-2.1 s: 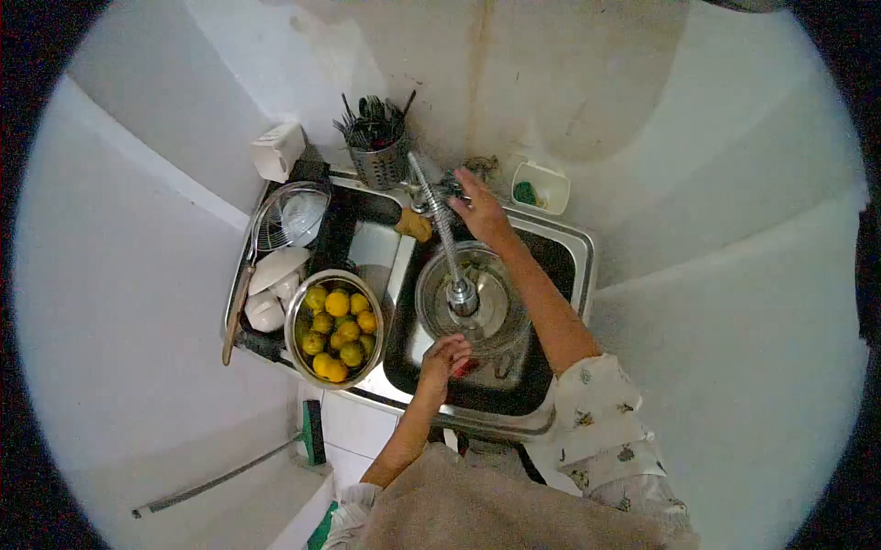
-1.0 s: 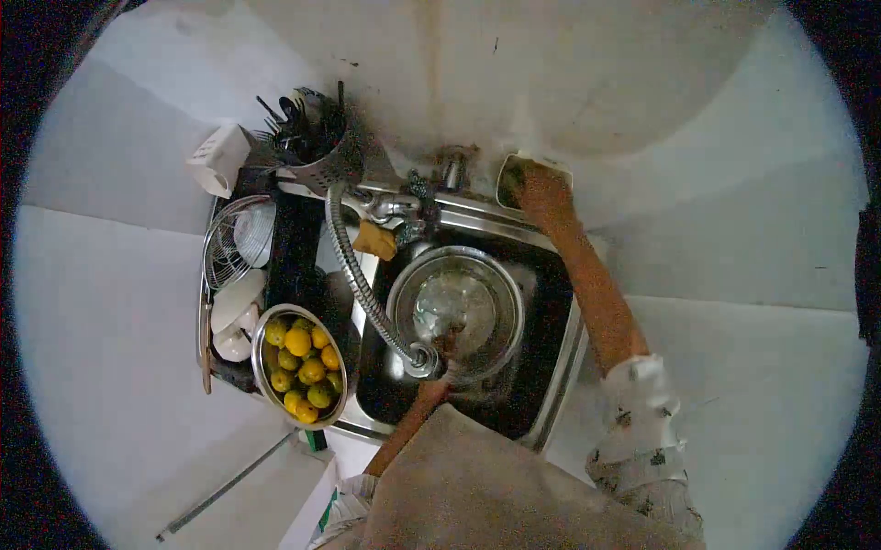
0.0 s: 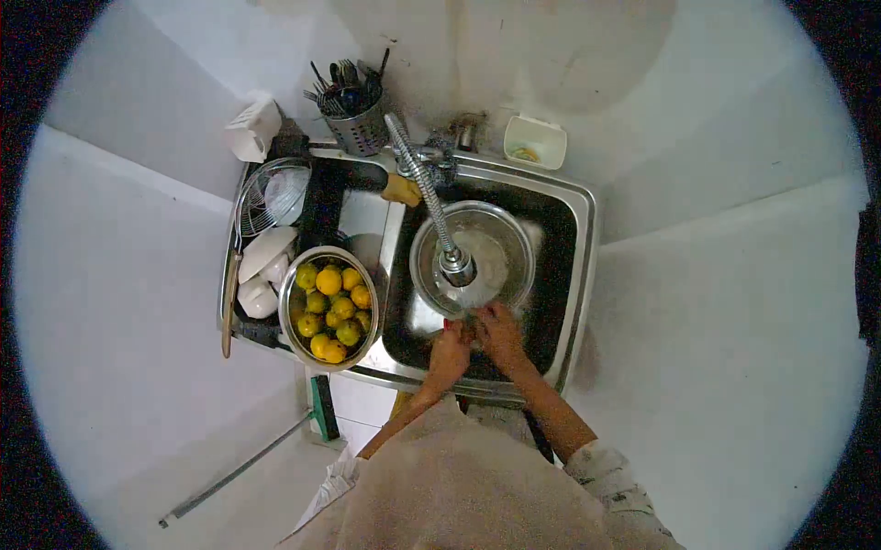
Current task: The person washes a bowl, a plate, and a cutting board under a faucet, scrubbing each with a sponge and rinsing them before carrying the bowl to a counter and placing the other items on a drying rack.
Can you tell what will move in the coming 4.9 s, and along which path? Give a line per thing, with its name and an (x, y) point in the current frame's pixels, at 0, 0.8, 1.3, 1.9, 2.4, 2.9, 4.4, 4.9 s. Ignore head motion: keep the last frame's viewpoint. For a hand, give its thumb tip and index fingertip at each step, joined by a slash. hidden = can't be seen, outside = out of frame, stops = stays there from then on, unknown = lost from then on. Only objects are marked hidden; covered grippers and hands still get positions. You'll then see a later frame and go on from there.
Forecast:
green and yellow sponge: (471, 327) (507, 310) (485, 317) (492, 305) (489, 316) hidden (503, 330) (497, 326)
small metal utensil: (461, 327) (478, 317) (476, 322) (474, 328) (472, 320) (463, 302) hidden (273, 332)
left hand: (468, 329)/(465, 327) (467, 329)/(467, 323) (474, 342)/(470, 327) (473, 328)/(472, 327) (470, 320)/(472, 321) (473, 319)/(470, 308) (413, 324)/(406, 316) (272, 324)/(267, 322)
right hand: (476, 322)/(478, 305) (508, 303)/(517, 293) (484, 316)/(493, 315) (477, 295)/(478, 296) (475, 311)/(482, 309) (457, 287)/(470, 282) (508, 321)/(503, 311) (498, 321)/(500, 311)

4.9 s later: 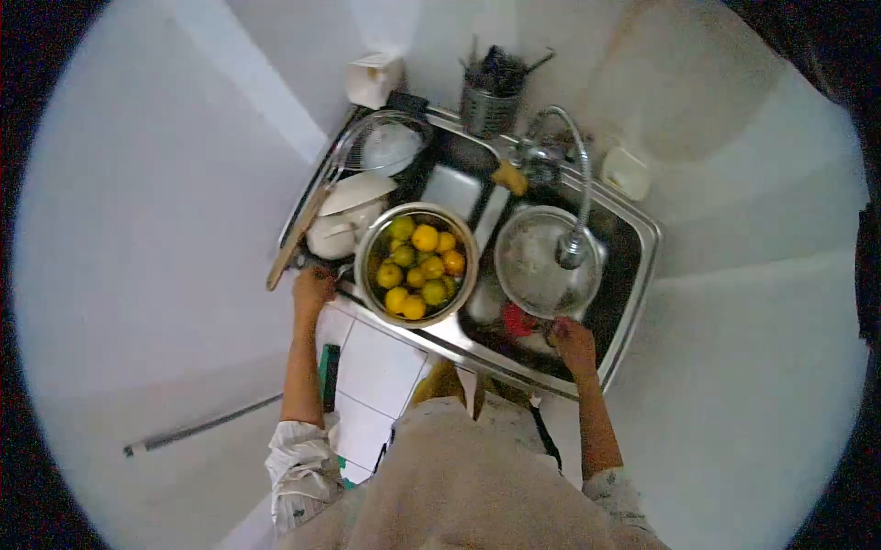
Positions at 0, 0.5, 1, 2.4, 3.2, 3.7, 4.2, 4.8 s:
green and yellow sponge: (553, 334) (561, 335) (561, 335) (579, 341) hidden hidden (578, 297) (576, 319)
left hand: (330, 274)/(325, 271) (322, 265)/(313, 262) (499, 332)/(498, 328) (547, 328)/(552, 305) (536, 299)/(536, 302) (544, 289)/(537, 298) (533, 310)/(539, 306) (539, 297)/(544, 295)
right hand: (558, 328)/(560, 320) (579, 295)/(595, 300) (585, 298)/(590, 301) (578, 338)/(581, 328) (540, 325)/(541, 314) (530, 328)/(535, 314) (572, 301)/(573, 295) (567, 309)/(567, 306)

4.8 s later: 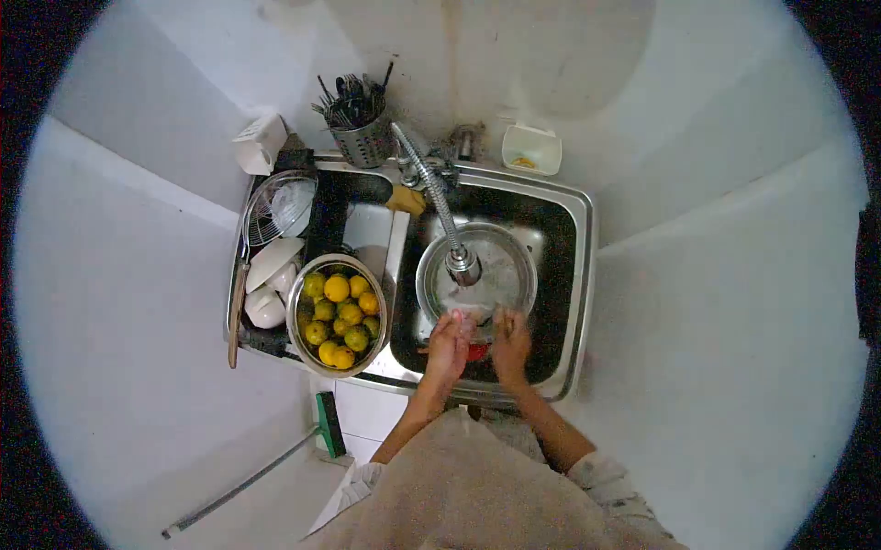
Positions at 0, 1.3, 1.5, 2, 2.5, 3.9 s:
small clear glass: (469, 326) (467, 312) (465, 303) (476, 304) (474, 308) (454, 338)
left hand: (457, 312)/(463, 308) (439, 283)/(468, 279) (439, 285)/(463, 279) (457, 290)/(471, 287) (450, 292)/(463, 292) (438, 317)/(449, 319)
right hand: (490, 316)/(492, 312) (452, 318)/(458, 305) (448, 321)/(448, 301) (488, 280)/(482, 281) (476, 289)/(485, 284) (444, 356)/(449, 321)

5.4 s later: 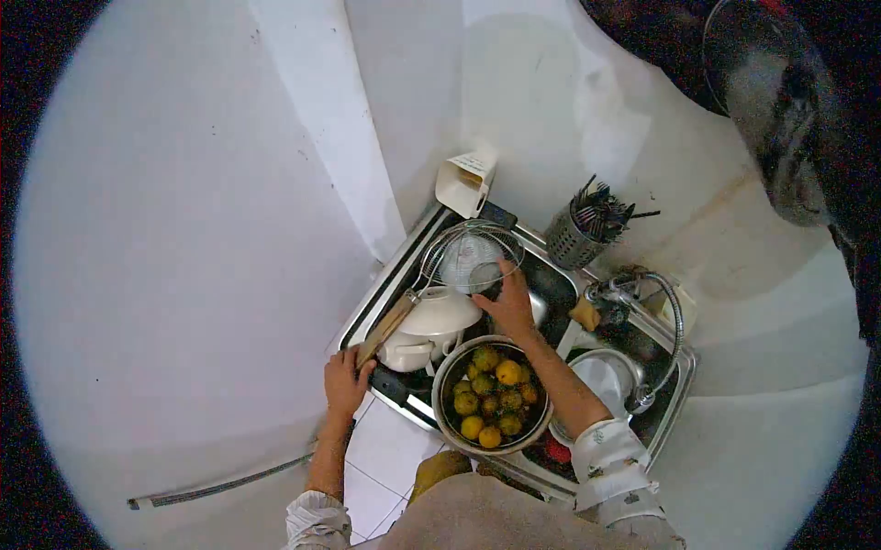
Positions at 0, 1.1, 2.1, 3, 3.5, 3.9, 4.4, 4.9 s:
large empty steel bowl: (596, 392) (596, 392) (596, 401) (586, 403) (586, 407) (585, 412) (605, 409) (612, 403)
left hand: (371, 357)/(357, 347) (374, 361)/(357, 344) (562, 407)/(550, 395) (539, 413)/(528, 410) (534, 416)/(523, 417) (537, 413)/(521, 412) (571, 417)/(565, 412) (594, 420)/(592, 422)
right hand: (478, 293)/(502, 254) (491, 286)/(477, 262) (632, 416)/(637, 416) (626, 412)/(635, 415) (626, 416)/(636, 420) (626, 423)/(634, 419) (637, 419)/(640, 413) (639, 413)/(635, 408)

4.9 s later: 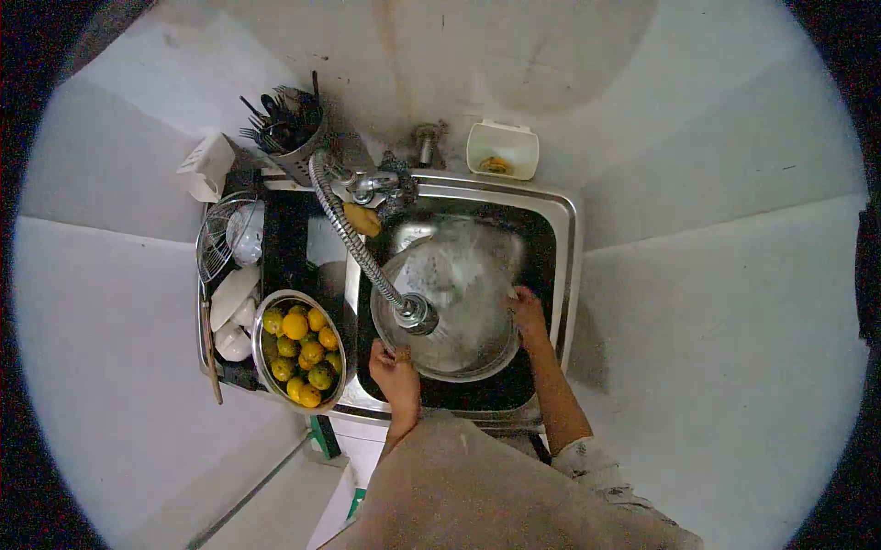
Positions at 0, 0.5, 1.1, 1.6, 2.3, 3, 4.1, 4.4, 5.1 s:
large empty steel bowl: (446, 304) (442, 319) (421, 340) (420, 345) (473, 402) (484, 395) (371, 493) (369, 496) (476, 414)
left hand: (401, 343)/(398, 347) (410, 357)/(404, 364) (395, 370)/(388, 375) (402, 374)/(390, 386) (403, 390)/(403, 408) (444, 393)/(443, 393) (280, 543)/(299, 515) (308, 512)/(320, 492) (431, 398)/(440, 389)
right hand: (517, 293)/(512, 286) (507, 297)/(501, 298) (473, 367)/(475, 349) (444, 404)/(449, 395) (476, 420)/(496, 410) (522, 334)/(531, 312) (470, 358)/(474, 340) (468, 360)/(472, 345) (511, 353)/(515, 334)

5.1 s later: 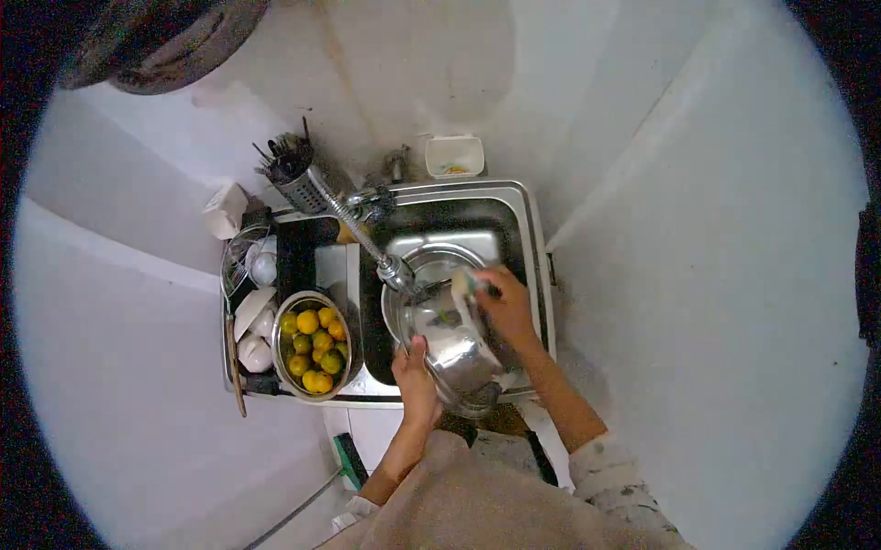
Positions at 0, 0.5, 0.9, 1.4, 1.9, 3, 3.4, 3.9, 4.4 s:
green and yellow sponge: (468, 285) (474, 266) (491, 269) (507, 273) (478, 331) hidden hidden hidden hidden
large empty steel bowl: (457, 344) (471, 307) (474, 308) (476, 324) (434, 318) (426, 305) (426, 307) (429, 310) (438, 289)
left hand: (416, 333)/(425, 331) (443, 295)/(449, 303) (441, 291)/(444, 306) (413, 317)/(422, 318) (378, 317)/(387, 312) (388, 300)/(404, 296) (396, 313)/(407, 307) (378, 309)/(395, 315) (375, 275)/(381, 280)
right hand: (479, 290)/(477, 271) (485, 291)/(464, 276) (479, 246)/(468, 241) (507, 275)/(507, 267) (493, 344)/(481, 335) (493, 305)/(489, 290) (409, 275)/(407, 256) (422, 265)/(412, 262) (499, 267)/(488, 272)

